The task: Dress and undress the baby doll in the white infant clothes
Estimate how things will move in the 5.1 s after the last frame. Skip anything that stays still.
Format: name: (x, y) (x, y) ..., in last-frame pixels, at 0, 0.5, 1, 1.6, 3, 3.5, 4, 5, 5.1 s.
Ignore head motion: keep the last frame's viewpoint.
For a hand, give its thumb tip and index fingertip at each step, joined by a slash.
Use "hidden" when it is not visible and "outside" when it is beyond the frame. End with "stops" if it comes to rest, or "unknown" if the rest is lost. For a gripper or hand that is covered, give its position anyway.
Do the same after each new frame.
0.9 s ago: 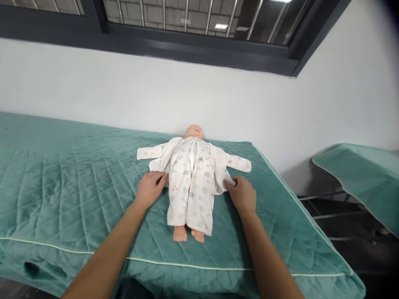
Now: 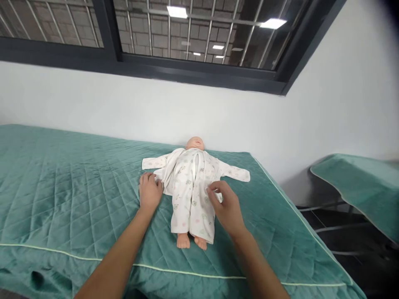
white printed baby shirt: (193, 163) (193, 163) (196, 169) (198, 174) stops
left hand: (159, 180)/(158, 176) (158, 170)/(157, 172) (195, 163)/(195, 166) (196, 149)/(195, 151) (198, 147)/(198, 148) (198, 147)/(200, 147) (198, 152)/(200, 146) (197, 150)/(201, 150) (196, 150)/(200, 150)
right hand: (210, 189)/(209, 191) (215, 177)/(215, 181) (199, 151)/(205, 158) (206, 153)/(205, 157) (201, 151)/(200, 148) (199, 153)/(199, 149) stops

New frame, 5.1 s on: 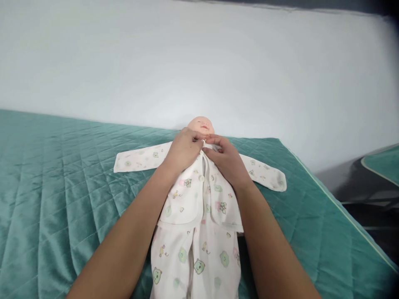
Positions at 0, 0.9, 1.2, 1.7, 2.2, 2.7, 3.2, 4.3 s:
left hand: (200, 141)/(206, 141) (186, 140)/(194, 138) (191, 155)/(198, 151) (202, 155)/(205, 156) (206, 153)/(208, 155) (205, 156)/(205, 156) (205, 156)/(205, 153) (209, 178)/(204, 182)
right hand: (204, 148)/(207, 143) (208, 150)/(202, 141) (206, 173)/(209, 154) (208, 158)/(210, 157) (210, 155)/(209, 153) (209, 161)/(209, 155) (204, 166)/(205, 156) (216, 187)/(222, 197)

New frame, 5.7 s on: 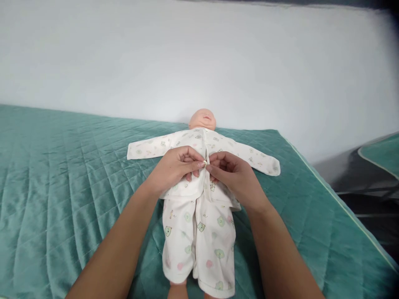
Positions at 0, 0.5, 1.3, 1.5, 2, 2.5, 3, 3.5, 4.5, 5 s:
left hand: (206, 163)/(203, 164) (206, 163)/(201, 164) (206, 162)/(202, 160) (209, 165)/(204, 157) (204, 166)/(204, 155) (200, 169)/(203, 156) (199, 171)/(202, 159) (200, 171)/(202, 164) (203, 168)/(203, 162) (200, 170)/(200, 161)
right hand: (206, 165)/(208, 162) (203, 170)/(206, 162) (201, 172)/(204, 163) (201, 173)/(203, 164) (204, 169)/(201, 158) (208, 165)/(208, 161) (208, 170)/(208, 163) (207, 168)/(208, 164) (207, 165)/(206, 166) (205, 170)/(207, 167)

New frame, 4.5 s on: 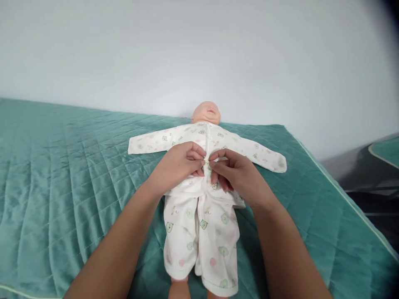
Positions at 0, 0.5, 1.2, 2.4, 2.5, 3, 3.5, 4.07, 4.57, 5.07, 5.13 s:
white printed baby pants: (201, 238) (201, 238) (201, 238) (201, 238) (201, 238) (201, 238) (196, 235) (196, 254) (198, 236) (198, 247) (199, 245)
left hand: (206, 163)/(206, 157) (202, 166)/(203, 156) (199, 158)/(205, 150) (141, 148)/(139, 135) (138, 150)/(136, 137) (152, 221)/(161, 215) (164, 271)/(169, 268) outside/(157, 296) (194, 285)/(197, 276) (197, 290)/(206, 278) (196, 292)/(204, 283)
right hand: (210, 160)/(209, 162) (208, 165)/(210, 162) (230, 150)/(229, 149) (258, 168)/(269, 159) (261, 168)/(271, 159) (245, 240)/(239, 218) (189, 272)/(187, 255) outside/(218, 281) (231, 296)/(228, 296) outside outside

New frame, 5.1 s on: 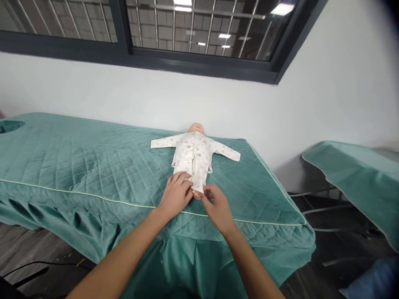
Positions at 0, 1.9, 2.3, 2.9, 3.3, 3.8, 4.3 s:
bundle of white and teal baby clothes: hidden hidden (60, 236) (243, 155) (248, 184) (255, 184) (255, 184)

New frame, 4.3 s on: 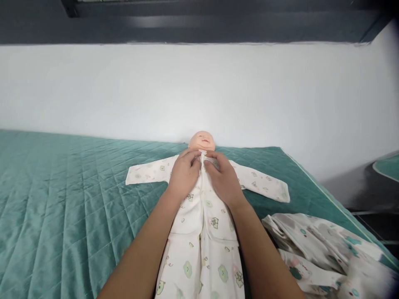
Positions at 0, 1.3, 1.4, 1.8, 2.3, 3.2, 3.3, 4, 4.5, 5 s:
left hand: (197, 158)/(205, 154) (199, 167)/(209, 164) (199, 168)/(209, 165) (204, 171)/(207, 169) (204, 172)/(209, 171) (201, 194)/(203, 195) (201, 198)/(203, 198) stops
right hand: (207, 160)/(205, 156) (216, 173)/(215, 165) (215, 177)/(213, 170) (210, 175)/(206, 172) (213, 174)/(213, 171) (214, 187)/(207, 190) (214, 188)/(206, 191) (204, 195)/(204, 195) (205, 197)/(205, 196) (205, 196)/(205, 199)

